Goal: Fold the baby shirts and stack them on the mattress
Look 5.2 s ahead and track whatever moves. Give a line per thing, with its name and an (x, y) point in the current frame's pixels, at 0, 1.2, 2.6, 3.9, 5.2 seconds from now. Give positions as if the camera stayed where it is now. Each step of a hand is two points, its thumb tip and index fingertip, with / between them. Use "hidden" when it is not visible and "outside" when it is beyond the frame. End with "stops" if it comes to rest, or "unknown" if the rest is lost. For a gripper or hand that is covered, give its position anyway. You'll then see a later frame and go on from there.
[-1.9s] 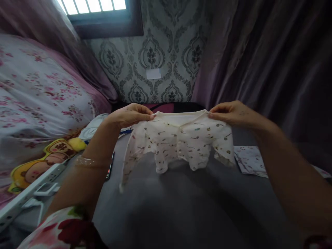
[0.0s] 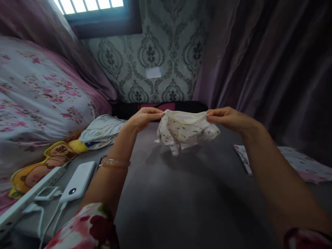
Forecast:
white patterned baby shirt: (184, 129) (181, 138) (179, 155) (182, 155) (178, 152)
left hand: (165, 116)/(164, 117) (153, 113)/(156, 109) (166, 132)/(165, 134) (184, 137)/(187, 134) (199, 142)/(198, 137)
right hand: (204, 118)/(205, 122) (217, 117)/(215, 116) (191, 134)/(192, 135) unknown

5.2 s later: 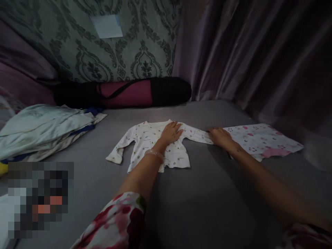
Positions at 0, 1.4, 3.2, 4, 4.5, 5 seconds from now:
left hand: (182, 130)/(181, 124) (180, 133)/(180, 124) (116, 151)/(114, 149) (97, 140)/(100, 140) (96, 140)/(97, 141) (127, 132)/(128, 128)
right hand: (212, 134)/(207, 134) (178, 129)/(180, 124) (162, 138)/(164, 129) (129, 132)/(132, 126) (126, 135)/(130, 128) (129, 136)/(131, 128)

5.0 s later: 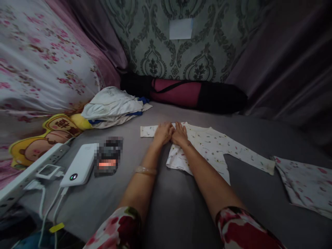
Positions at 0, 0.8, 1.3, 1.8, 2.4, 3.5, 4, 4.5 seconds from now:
left hand: (170, 127)/(170, 124) (150, 128)/(148, 123) (165, 130)/(159, 124) (165, 129)/(161, 123) (223, 187)/(219, 180) (236, 188)/(228, 186) (242, 195)/(233, 190) (182, 163)/(182, 157)
right hand: (169, 132)/(171, 125) (169, 128)/(173, 122) (183, 126)/(188, 122) (225, 152)/(221, 154) (225, 180)/(233, 190) (236, 151)/(228, 149) (234, 152)/(228, 149) (232, 152)/(225, 149)

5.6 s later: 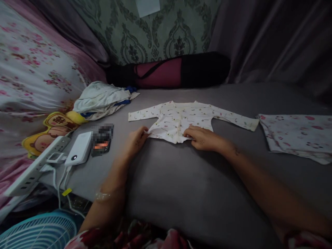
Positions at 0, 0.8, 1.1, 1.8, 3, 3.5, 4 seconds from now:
left hand: (149, 134)/(150, 132) (174, 142)/(175, 140) (174, 135)/(176, 136) (156, 117)/(156, 122) (158, 119)/(153, 125) (157, 131)/(153, 136) (155, 130)/(151, 134)
right hand: (195, 140)/(186, 139) (187, 126)/(189, 129) (189, 127)/(187, 128) (180, 138)/(186, 145) (157, 129)/(155, 131) (211, 134)/(215, 137) (211, 134)/(209, 129)

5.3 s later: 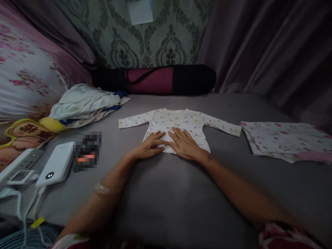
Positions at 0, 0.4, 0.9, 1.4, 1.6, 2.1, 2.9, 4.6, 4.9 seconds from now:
left hand: (164, 149)/(169, 144) (169, 134)/(169, 132) (184, 135)/(181, 127) (183, 135)/(180, 127) (185, 136)/(181, 127) (180, 134)/(181, 127) (165, 124)/(167, 119) (163, 122)/(168, 117) (180, 135)/(184, 129)
right hand: (170, 143)/(169, 133) (182, 131)/(188, 122) (187, 132)/(191, 123) (183, 121)/(186, 114) (182, 118)/(186, 112) (185, 128)/(184, 121) (170, 134)/(172, 125) (175, 132)/(180, 123) (193, 122)/(190, 125)

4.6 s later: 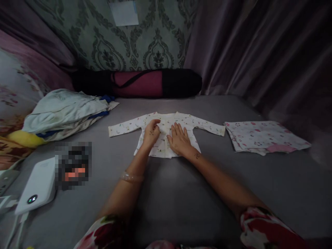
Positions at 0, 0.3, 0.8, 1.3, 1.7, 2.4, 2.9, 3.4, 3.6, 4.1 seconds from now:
left hand: (156, 127)/(161, 122) (173, 139)/(176, 132) (178, 140)/(175, 133) (187, 120)/(189, 118) (193, 124)/(191, 117) (196, 129)/(193, 118) (166, 109)/(170, 115) (167, 116)/(165, 116) (165, 118)/(164, 118) (161, 122)/(163, 118)
right hand: (168, 137)/(172, 127) (184, 126)/(181, 129) unknown

